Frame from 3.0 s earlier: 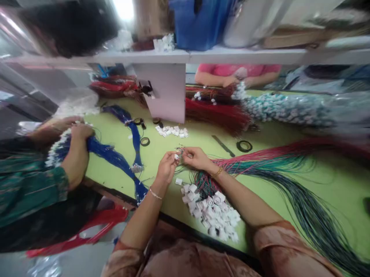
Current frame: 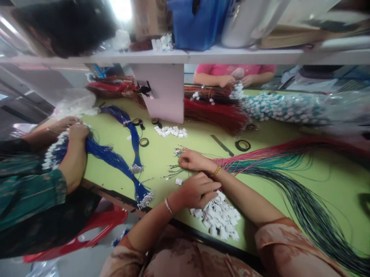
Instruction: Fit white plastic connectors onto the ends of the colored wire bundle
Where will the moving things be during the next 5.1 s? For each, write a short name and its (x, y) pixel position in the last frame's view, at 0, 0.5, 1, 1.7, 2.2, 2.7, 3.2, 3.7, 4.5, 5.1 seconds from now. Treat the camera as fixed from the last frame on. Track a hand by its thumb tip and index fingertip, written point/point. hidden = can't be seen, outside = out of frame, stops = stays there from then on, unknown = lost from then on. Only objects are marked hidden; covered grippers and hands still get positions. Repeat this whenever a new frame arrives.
white plastic connector: hidden hidden hidden hidden (164, 140) (175, 154) (176, 156) (174, 160) (175, 157) (177, 157)
left hand: (214, 193)/(222, 190) (196, 171)/(202, 167) (174, 153)/(177, 150) (161, 142)/(165, 140) (168, 141)/(166, 138) (176, 153)/(175, 152) (178, 154)/(177, 152) (174, 158)/(176, 156) (175, 154)/(175, 154) (179, 155)/(177, 155)
right hand: (182, 163)/(182, 164) (192, 132)/(191, 134) unknown

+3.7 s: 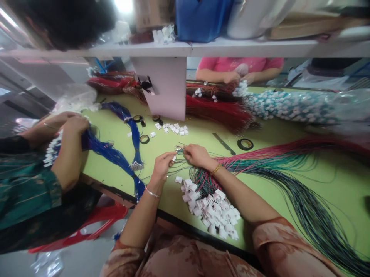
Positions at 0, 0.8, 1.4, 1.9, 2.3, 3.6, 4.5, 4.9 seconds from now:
left hand: (174, 156)/(176, 154) (176, 152)/(175, 152) (180, 153)/(178, 153) (178, 155)/(177, 154) (180, 155)/(178, 154) (181, 154)/(181, 153) (185, 161)/(188, 159) (157, 137)/(158, 138)
right hand: (186, 153)/(186, 156) (183, 155)/(184, 156) (182, 157)/(182, 160) (192, 146)/(192, 148) (190, 142)/(190, 144) (183, 156)/(185, 158) unknown

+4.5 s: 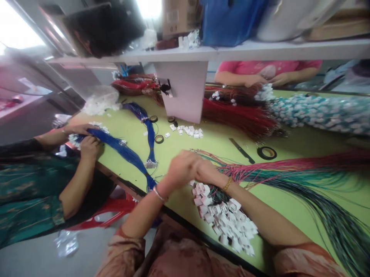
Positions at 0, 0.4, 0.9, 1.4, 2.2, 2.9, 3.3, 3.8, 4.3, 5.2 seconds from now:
white plastic connector: hidden hidden (185, 151) (190, 155) (188, 157) (188, 158) (190, 156) (189, 155) (189, 156) (194, 168)
left hand: (200, 164)/(203, 161) (171, 137)/(173, 139) (186, 148)/(185, 146) (190, 152)/(189, 151) (189, 155)/(188, 155) (190, 156)/(188, 155) (190, 155)/(189, 153) (190, 154)/(189, 152) (189, 153)/(187, 153) (198, 165)/(195, 165)

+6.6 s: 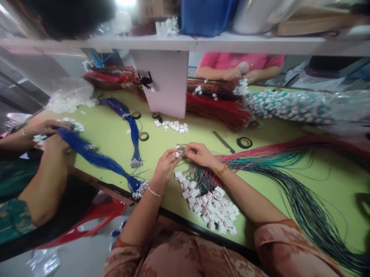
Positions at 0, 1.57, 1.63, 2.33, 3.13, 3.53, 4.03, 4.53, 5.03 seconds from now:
white plastic connector: hidden hidden hidden (165, 134) (172, 151) (174, 152) (170, 159) (171, 159) (174, 152)
left hand: (178, 152)/(176, 152) (200, 173)/(202, 173) (185, 154)/(189, 154) (165, 133)/(166, 131) (172, 149)/(170, 149) (175, 151)/(173, 150) (173, 156)/(172, 156) (172, 157)/(172, 157) (175, 151)/(174, 150)
right hand: (184, 153)/(186, 155) (176, 166)/(176, 168) (176, 165)/(175, 166) (177, 158)/(176, 160) (178, 153)/(180, 156) (176, 153)/(179, 157) (184, 143)/(184, 147) (180, 153)/(180, 155) (183, 154)/(183, 155)

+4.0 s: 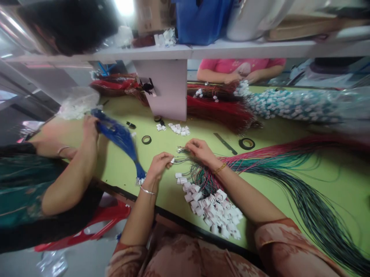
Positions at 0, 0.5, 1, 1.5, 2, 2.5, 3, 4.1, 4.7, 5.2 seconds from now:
white plastic connector: (172, 161) (173, 161) (176, 155) (178, 154) (180, 157) (179, 157) (178, 158) (180, 156) (180, 156) (181, 172)
left hand: (175, 158)/(174, 158) (174, 160)/(175, 159) (177, 153)/(176, 152) (179, 153)/(177, 152) (181, 155)/(179, 154) (180, 155)/(178, 155) (179, 156)/(178, 156) (180, 154)/(180, 154) (182, 154)/(182, 154) (186, 171)/(187, 175)
right hand: (185, 146)/(185, 149) (182, 155)/(182, 157) (185, 156)/(185, 157) (184, 156)/(184, 158) (183, 158)/(186, 160) (183, 159)/(185, 162) (189, 146)/(188, 148) (187, 156)/(188, 156) (185, 158)/(187, 161) (194, 154)/(196, 155)

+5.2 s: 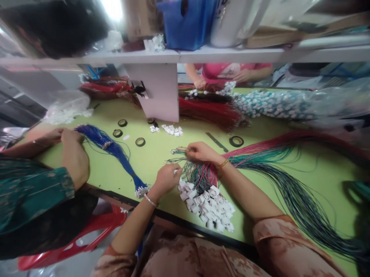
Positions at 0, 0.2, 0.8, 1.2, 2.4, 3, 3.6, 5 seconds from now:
white plastic connector: hidden hidden hidden (157, 135) (168, 156) (169, 158) (168, 161) (173, 157)
left hand: (180, 170)/(181, 174) (187, 176)/(189, 173) (153, 132)/(154, 130) (159, 137)/(158, 136) (170, 153)/(169, 155) (169, 156)/(168, 156) (167, 160)/(169, 159) (174, 155)/(173, 154)
right hand: (188, 154)/(189, 155) (177, 150)/(180, 147) (170, 162)/(174, 163) (171, 157)/(173, 158) (173, 158)/(174, 160) (174, 155)/(175, 158) (182, 153)/(184, 156) (176, 156)/(179, 160)

